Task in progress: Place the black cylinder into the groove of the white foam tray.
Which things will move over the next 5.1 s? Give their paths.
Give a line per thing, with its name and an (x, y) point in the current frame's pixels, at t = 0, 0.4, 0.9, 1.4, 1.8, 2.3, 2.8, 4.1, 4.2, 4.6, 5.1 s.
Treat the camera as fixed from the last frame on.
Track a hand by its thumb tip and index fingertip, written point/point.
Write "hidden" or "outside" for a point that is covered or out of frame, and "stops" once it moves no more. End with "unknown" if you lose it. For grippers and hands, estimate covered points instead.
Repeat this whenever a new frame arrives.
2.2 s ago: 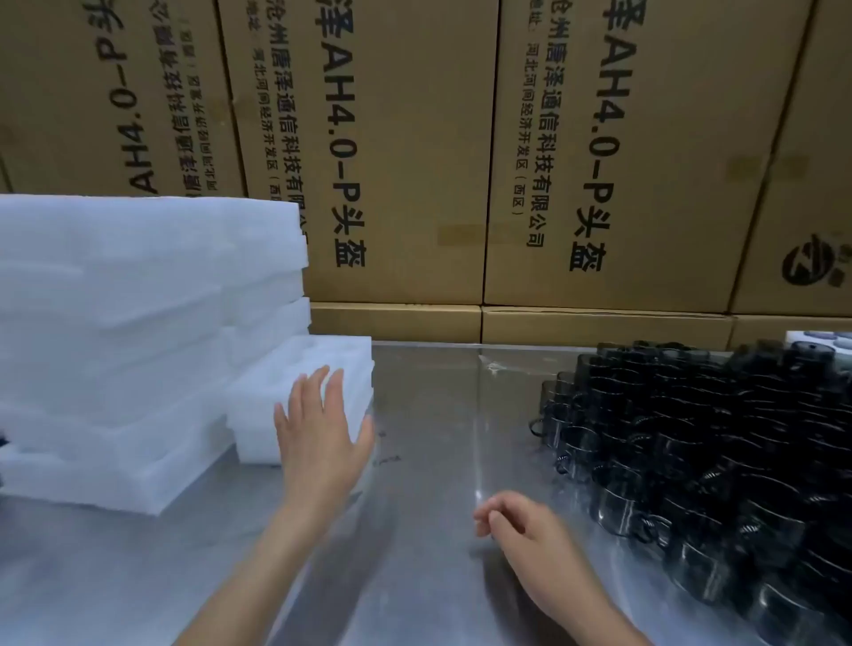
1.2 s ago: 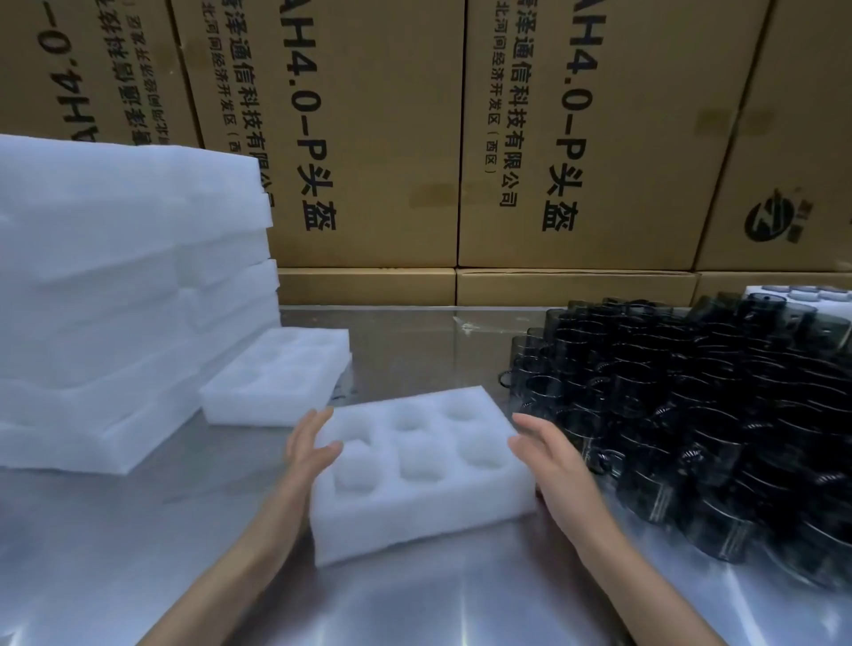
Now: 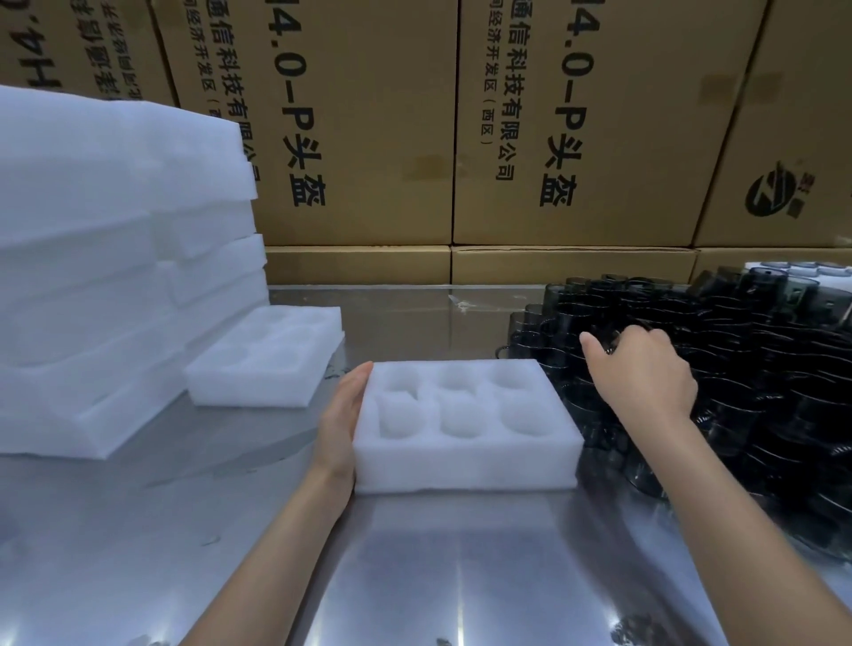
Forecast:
smoky black glass cup: hidden (406, 340) (395, 367) (400, 376) stops
smoky black glass cup: hidden hidden hidden hidden hidden hidden (467, 330) (461, 374) stops
left hand: (371, 375)/(396, 369) (365, 376)/(379, 366) (368, 377)/(378, 361) (388, 387)/(391, 345) (395, 392)/(411, 368) (376, 379)/(404, 366) (379, 380)/(404, 364) (464, 416)/(456, 370) (462, 414)/(456, 372) (462, 413)/(457, 386) (463, 412)/(456, 388)
right hand: (592, 332)/(624, 357) (402, 347)/(413, 354) (389, 374)/(398, 372) (422, 380)/(402, 346) (419, 374)/(412, 351) (538, 310)/(561, 309) (464, 337)/(471, 341) (472, 380)/(455, 357) (494, 348)/(488, 325) (582, 338)/(608, 326) (557, 309)/(549, 310)

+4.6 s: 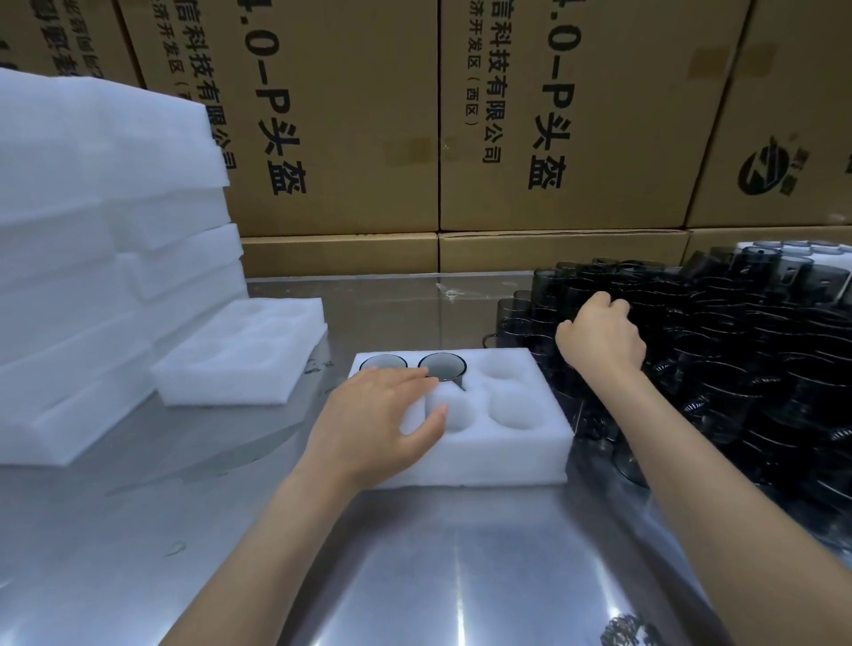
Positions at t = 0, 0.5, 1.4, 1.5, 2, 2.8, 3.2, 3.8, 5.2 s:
smoky black glass cup: hidden (534, 311) (504, 355) (503, 355) (498, 366) stops
smoky black glass cup: hidden hidden hidden hidden hidden hidden (631, 348) (478, 383) (375, 411)
left hand: (442, 407)/(440, 377) (443, 405)/(439, 380) (458, 399)/(454, 352) (490, 399)/(480, 331) (506, 411)/(493, 357) (481, 408)/(473, 405) (482, 410)/(476, 403) (509, 405)/(480, 367) (345, 427)/(362, 376)
right hand: (571, 324)/(598, 310) (542, 293)/(535, 294) (534, 325)/(505, 302) (524, 342)/(500, 303) (512, 372)/(484, 351) (645, 373)/(657, 340) (647, 356)/(608, 324) (474, 339)/(463, 323) (360, 430)/(370, 358)

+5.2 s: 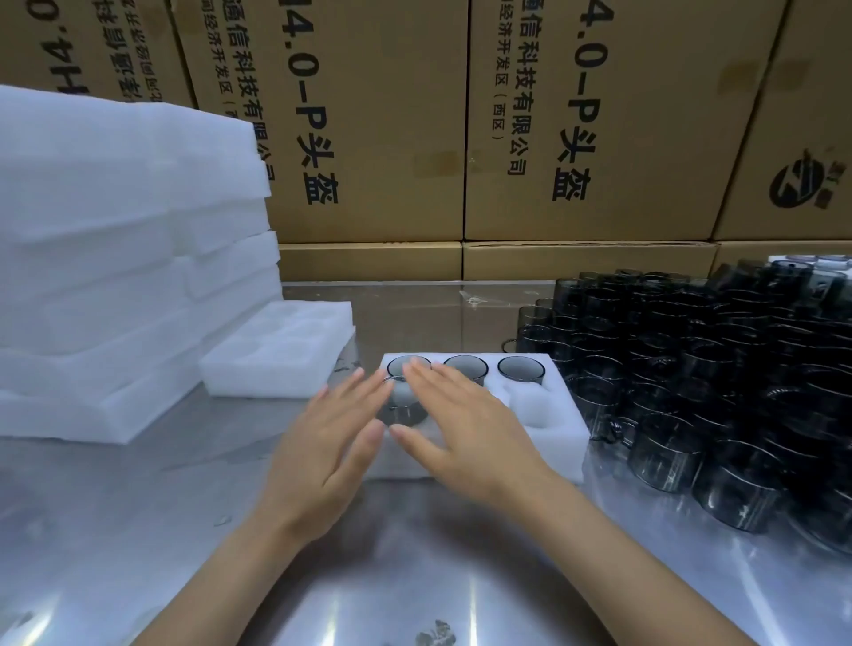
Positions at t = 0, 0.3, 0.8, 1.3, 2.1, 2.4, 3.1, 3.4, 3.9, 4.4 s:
smoky black glass cup: hidden hidden hidden (628, 336) (477, 385) (472, 390) (464, 408) (472, 407) stops
smoky black glass cup: hidden hidden hidden hidden hidden hidden hidden hidden (592, 382) (536, 394)
left hand: (377, 415)/(392, 372) (389, 429)/(407, 396) (447, 439)/(450, 421) (444, 424)/(448, 427) (440, 414)/(441, 404) (420, 407)/(427, 399) (442, 437)/(452, 411) (446, 440)/(453, 406) (460, 439)/(468, 414) (572, 425)/(542, 362)
right hand: (389, 420)/(399, 356) (393, 434)/(399, 385) (641, 362)/(668, 332) (624, 325)/(629, 326) (450, 390)/(466, 359) (422, 405)/(451, 354) (463, 412)/(452, 387) (534, 368)/(518, 353) (597, 363)/(589, 374) (525, 356)/(537, 385)

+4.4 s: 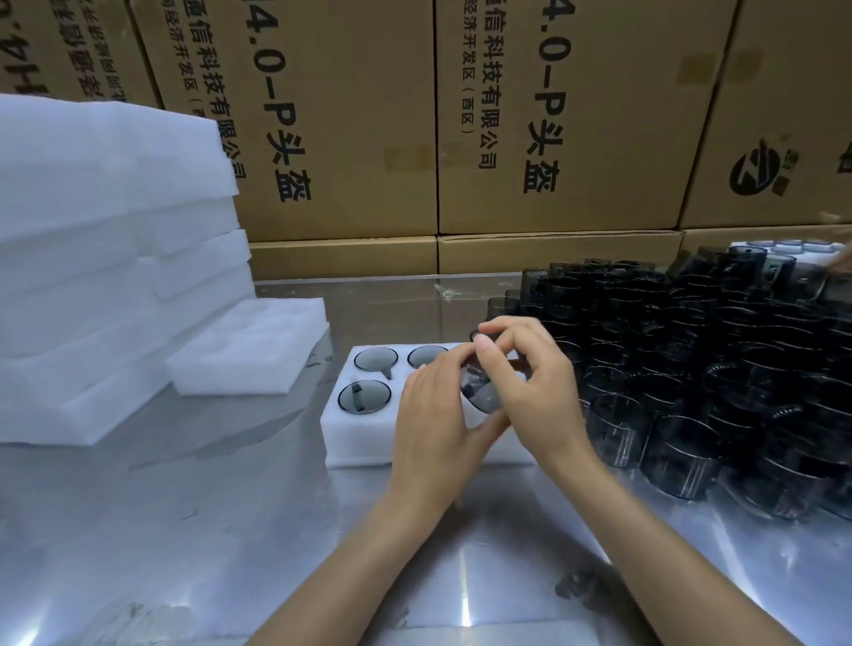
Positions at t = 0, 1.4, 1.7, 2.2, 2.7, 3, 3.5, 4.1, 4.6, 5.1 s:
white six-hole foam tray: (431, 404) (431, 404) (431, 404) (430, 402) (389, 365) (392, 337) (391, 294) (384, 277) (387, 270) (389, 272)
smoky black glass cup: (375, 358) (375, 358) (375, 358) (375, 358) (339, 330) (347, 307) (357, 272) (355, 260) stops
smoky black glass cup: (427, 357) (427, 357) (427, 357) (427, 357) (386, 328) (387, 305) (388, 271) (381, 258) stops
smoky black glass cup: (481, 355) (481, 355) (481, 355) (481, 355) (432, 324) (427, 302) (418, 269) (406, 257) (409, 252) (413, 254)
smoky black glass cup: (365, 397) (365, 397) (365, 397) (365, 397) (332, 362) (343, 332) (354, 287) (353, 270) (359, 262) (359, 264)
smoky black glass cup: (429, 393) (429, 393) (429, 393) (429, 393) (388, 358) (391, 330) (389, 287) (382, 270) (385, 262) (387, 263)
smoky black glass cup: (487, 378) (489, 391) (492, 395) (490, 393) (441, 354) (437, 327) (424, 286) (410, 268) (411, 260) (415, 261)
left hand: (521, 406)/(493, 348) (478, 397)/(484, 352) (489, 420)/(492, 378) (423, 446)/(380, 368) (379, 401)/(359, 350) (382, 366)/(365, 324) (381, 316)/(364, 287) (369, 296)/(362, 290) (391, 299)/(375, 289) (380, 298)/(368, 305)
right hand: (476, 342)/(487, 369) (495, 375)/(480, 331) (495, 393)/(476, 360) (470, 441)/(490, 373) (447, 396)/(442, 348) (443, 363)/(439, 320) (399, 320)/(405, 309) (398, 294)/(401, 286) (399, 297)/(409, 283) (391, 306)/(401, 298)

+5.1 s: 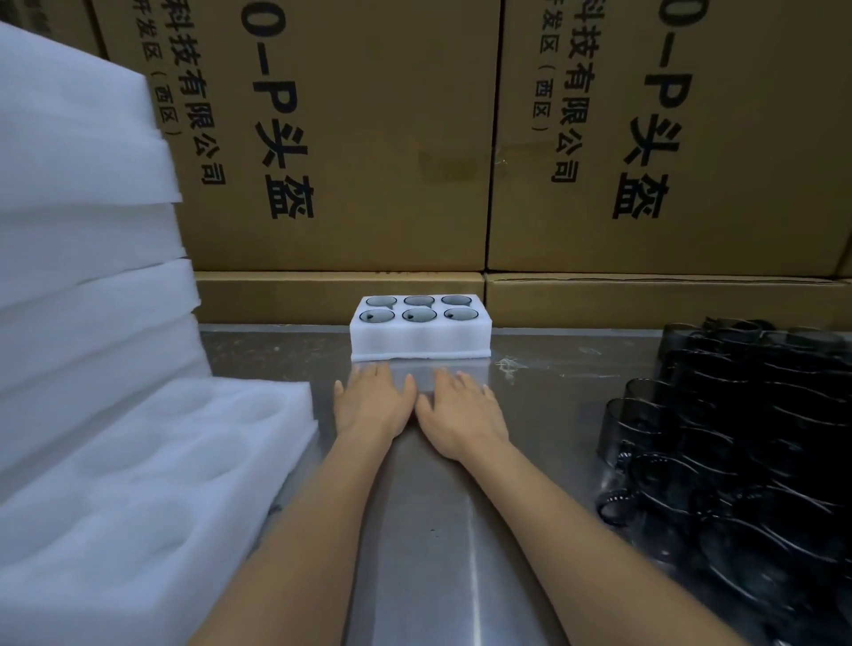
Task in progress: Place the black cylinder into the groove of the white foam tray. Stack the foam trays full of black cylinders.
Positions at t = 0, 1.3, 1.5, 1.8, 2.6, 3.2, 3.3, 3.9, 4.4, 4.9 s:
white six-hole foam tray: (153, 499) (284, 634) outside outside outside outside outside outside outside outside
smoky black glass cup: hidden hidden hidden hidden hidden outside outside outside (452, 640) outside
left hand: (405, 375)/(385, 380) outside/(186, 605) outside outside outside/(374, 603) outside/(350, 596) outside/(359, 604) outside/(372, 617) outside/(344, 582) outside/(395, 627)
right hand: (422, 392)/(437, 373) outside outside outside outside outside outside outside (445, 639)/(432, 593) outside/(370, 619)

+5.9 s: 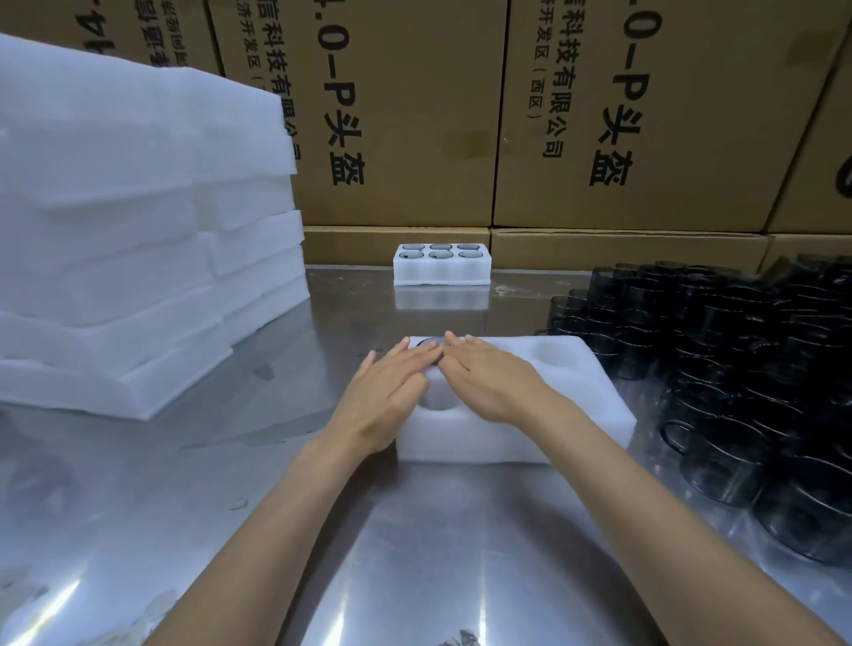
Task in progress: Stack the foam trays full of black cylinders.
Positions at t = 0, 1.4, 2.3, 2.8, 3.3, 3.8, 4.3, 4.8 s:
smoky black glass cup: hidden (524, 299) (499, 338) (501, 342) (501, 352) stops
smoky black glass cup: hidden hidden hidden hidden hidden (566, 313) (568, 284) (557, 340)
left hand: (416, 375)/(442, 340) (444, 372)/(453, 371) (461, 370)/(468, 339) (495, 366)/(489, 301) (506, 389)/(493, 344) (486, 375)/(494, 352) (480, 370)/(491, 360) (478, 370)/(491, 361)
right hand: (446, 353)/(427, 341) (503, 282)/(533, 315) (484, 328)/(513, 352) (523, 302)/(504, 287) (509, 356)/(491, 346) (555, 325)/(568, 324) (580, 285)/(575, 295) (572, 338)/(568, 347)

